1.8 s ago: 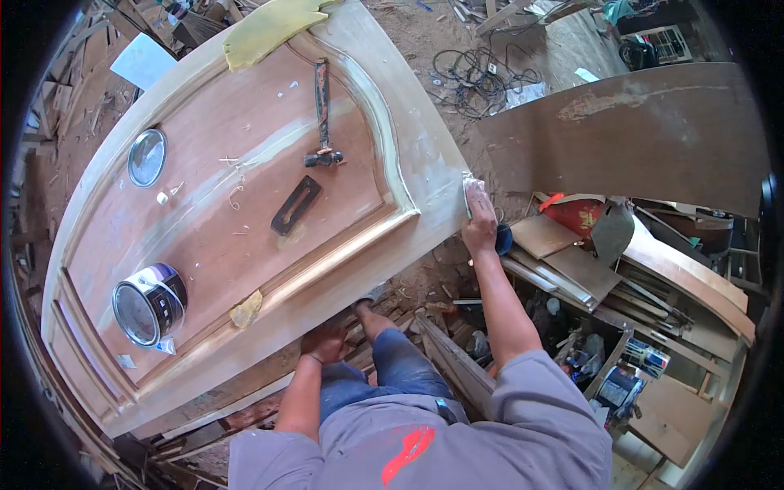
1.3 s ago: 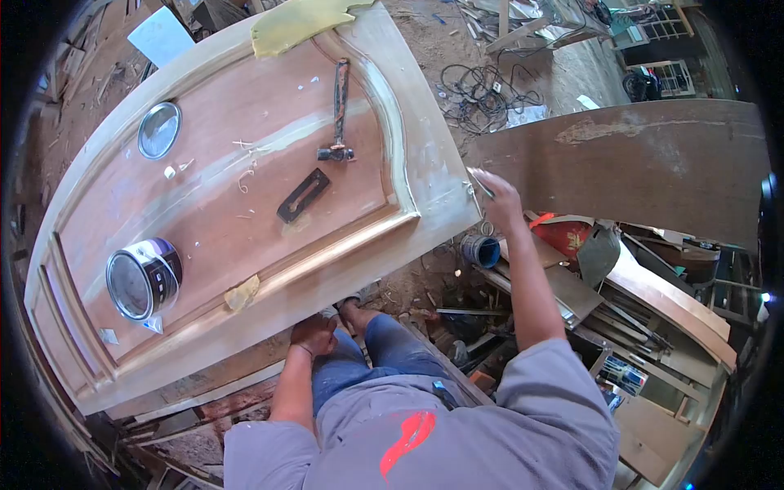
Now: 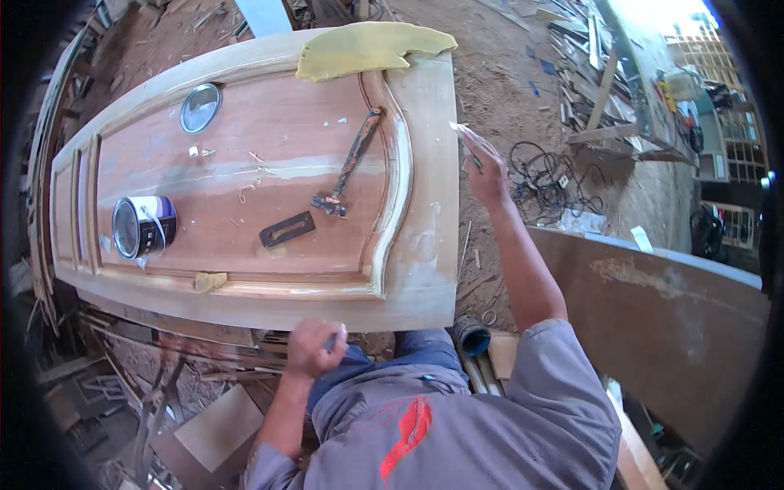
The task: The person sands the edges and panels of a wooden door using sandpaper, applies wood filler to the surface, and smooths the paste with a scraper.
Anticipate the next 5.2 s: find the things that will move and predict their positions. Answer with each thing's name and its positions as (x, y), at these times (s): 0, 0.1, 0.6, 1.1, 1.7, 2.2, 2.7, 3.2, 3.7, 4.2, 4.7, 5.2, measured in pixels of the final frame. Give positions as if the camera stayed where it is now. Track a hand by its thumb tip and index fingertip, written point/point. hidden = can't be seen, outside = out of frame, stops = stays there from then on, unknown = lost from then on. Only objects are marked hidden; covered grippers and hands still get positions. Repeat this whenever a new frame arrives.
green-handled putty scraper: (467, 143) (492, 144) (528, 229) (554, 213) (548, 208) (468, 94) (518, 144) (521, 181) (553, 218) (483, 169) (422, 184) (438, 168)
yellow foam sheet: (365, 49) (365, 49) (365, 49) (365, 49) (302, 54) (267, 89) stops
left hand: (342, 335)/(338, 332) (356, 309)/(352, 303) (465, 227)/(438, 187) (506, 142)/(481, 106) (318, 62)/(316, 55) (312, 124)/(309, 106) (316, 124)/(309, 106) (319, 123)/(311, 111) (490, 360)/(512, 338) (444, 301)/(440, 296) (247, 218)/(227, 214) (241, 190)/(212, 182)
right hand: (469, 151)/(465, 131) (493, 152)/(495, 133) (528, 237)/(531, 227) (553, 221)/(556, 209) (547, 213)/(548, 200) (475, 102)/(467, 85) (527, 156)/(528, 141) (520, 190)/(523, 174) (553, 227)/(554, 213) (492, 185)/(480, 170) (435, 191)/(434, 189) (447, 176)/(439, 167)

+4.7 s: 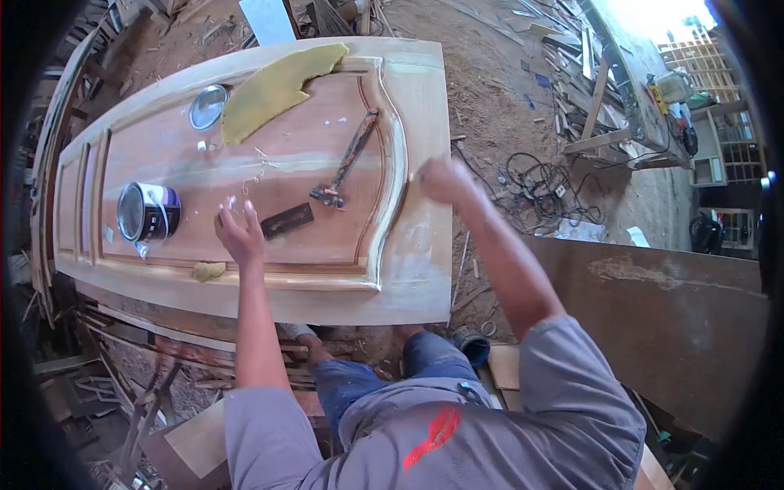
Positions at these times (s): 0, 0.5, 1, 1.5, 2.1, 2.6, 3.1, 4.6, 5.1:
green-handled putty scraper: (416, 178) (431, 161) (418, 222) (456, 226) (423, 75) (449, 117) (435, 78) (445, 113) (434, 212)
left hand: (249, 203)/(230, 199) (245, 180)/(218, 171) stops
right hand: (428, 183)/(427, 183) (439, 167)/(432, 160) (431, 236)/(424, 225) (450, 232)/(442, 209) (434, 90)/(422, 70) (447, 124)/(451, 113) (445, 82)/(432, 81) (454, 123)/(438, 112) (452, 224)/(435, 216)

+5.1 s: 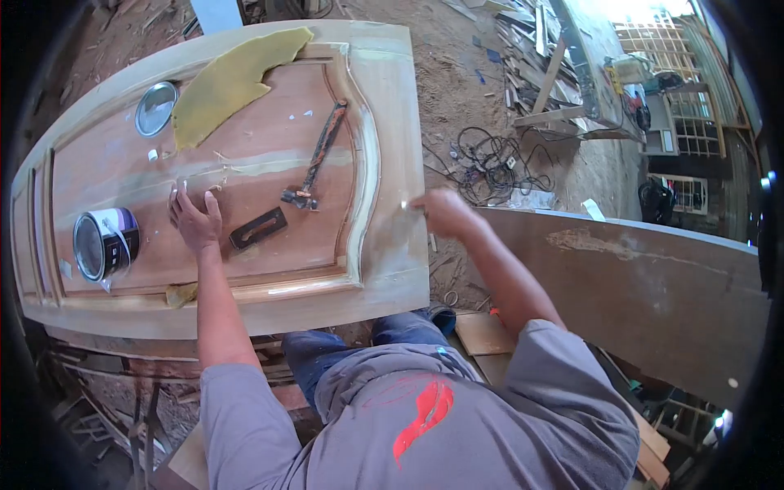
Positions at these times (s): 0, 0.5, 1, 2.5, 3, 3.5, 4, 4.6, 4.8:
green-handled putty scraper: (410, 206) (421, 212) (435, 284) (417, 196) (421, 131) (423, 238) (416, 227) (417, 197) (410, 234)
left hand: (207, 192)/(182, 181) (206, 194)/(182, 183) (186, 219)/(178, 206) (197, 221)/(193, 225) (197, 210)/(182, 210) (198, 208)/(173, 203) stops
right hand: (430, 217)/(412, 209) (434, 235)/(419, 215) (435, 303)/(437, 278) (426, 211)/(421, 202) (431, 149)/(420, 134) (436, 251)/(425, 243) (429, 248)/(416, 229) (432, 213)/(418, 197) (426, 245)/(411, 236)

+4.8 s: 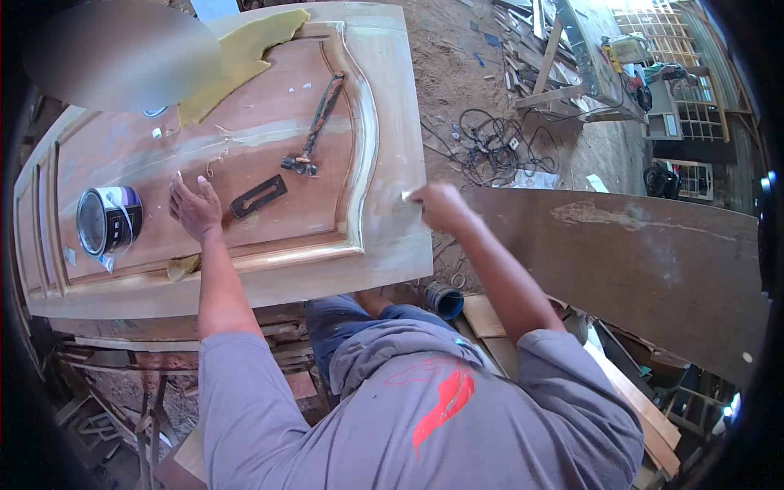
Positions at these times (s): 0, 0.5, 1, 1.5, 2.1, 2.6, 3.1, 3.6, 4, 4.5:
green-handled putty scraper: (410, 197) (416, 174) (423, 250) (455, 237) (456, 248) (443, 242) (448, 250) (433, 259) (427, 261) (428, 243)
right hand: (426, 208)/(411, 199) (434, 188)/(417, 175) (438, 263)/(423, 247) (456, 245)/(453, 230) (462, 250)/(455, 243) (438, 247)/(439, 234) (452, 262)/(451, 241) (441, 278)/(433, 259) (432, 282)/(423, 260) (436, 260)/(424, 242)

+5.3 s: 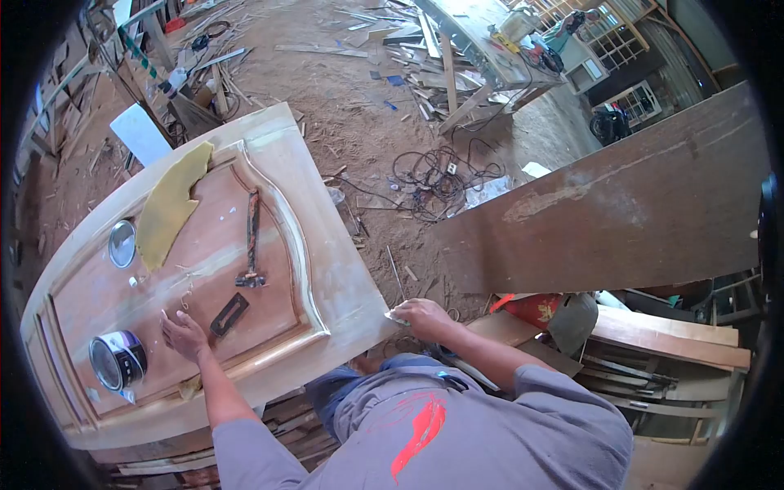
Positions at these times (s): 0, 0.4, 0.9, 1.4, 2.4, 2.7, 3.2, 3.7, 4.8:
green-handled putty scraper: (397, 316) (419, 308) (453, 273) (417, 215) (339, 236) (360, 283) (375, 248) (368, 259) (253, 143)
left hand: (177, 313)/(161, 312) (176, 313)/(161, 312) (177, 314)/(167, 315) (260, 344)/(257, 343) (370, 389)/(347, 390) (353, 399)/(356, 405) (307, 403)/(299, 410) (210, 347)/(205, 345) (174, 295)/(153, 298)
right hand: (408, 324)/(393, 316) (430, 318)/(415, 305) (455, 280)/(447, 268) (422, 222)/(412, 215) (354, 239)/(342, 238) (376, 286)/(361, 286) (375, 249)/(374, 250) (371, 246)/(362, 248) (264, 145)/(253, 136)

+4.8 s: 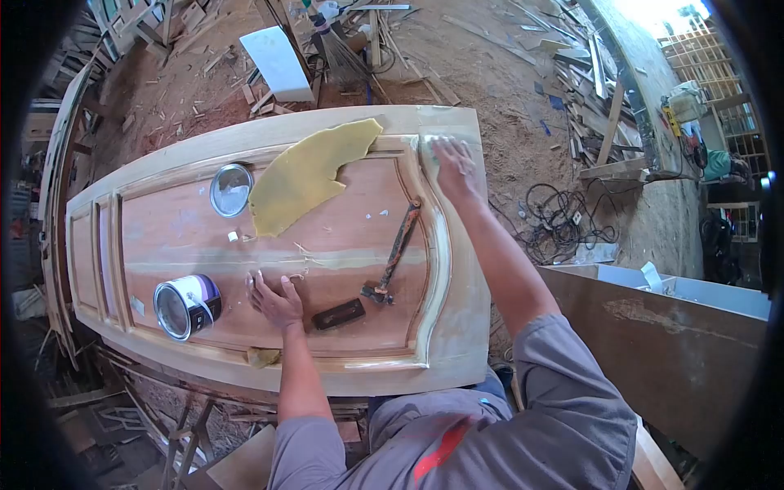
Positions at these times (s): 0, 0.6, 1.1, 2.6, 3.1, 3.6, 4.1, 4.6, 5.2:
green-handled putty scraper: (434, 149) (442, 142) (429, 149) (477, 136) (470, 136) (472, 148) (469, 144) (461, 149) (429, 155)
right hand: (445, 159)/(435, 141) (454, 152)/(442, 144) (445, 161)/(431, 154) (489, 150)/(475, 131) (480, 146)/(469, 138) (484, 159)/(471, 144) (480, 155)/(467, 147) (476, 158)/(461, 150) (437, 162)/(426, 153)

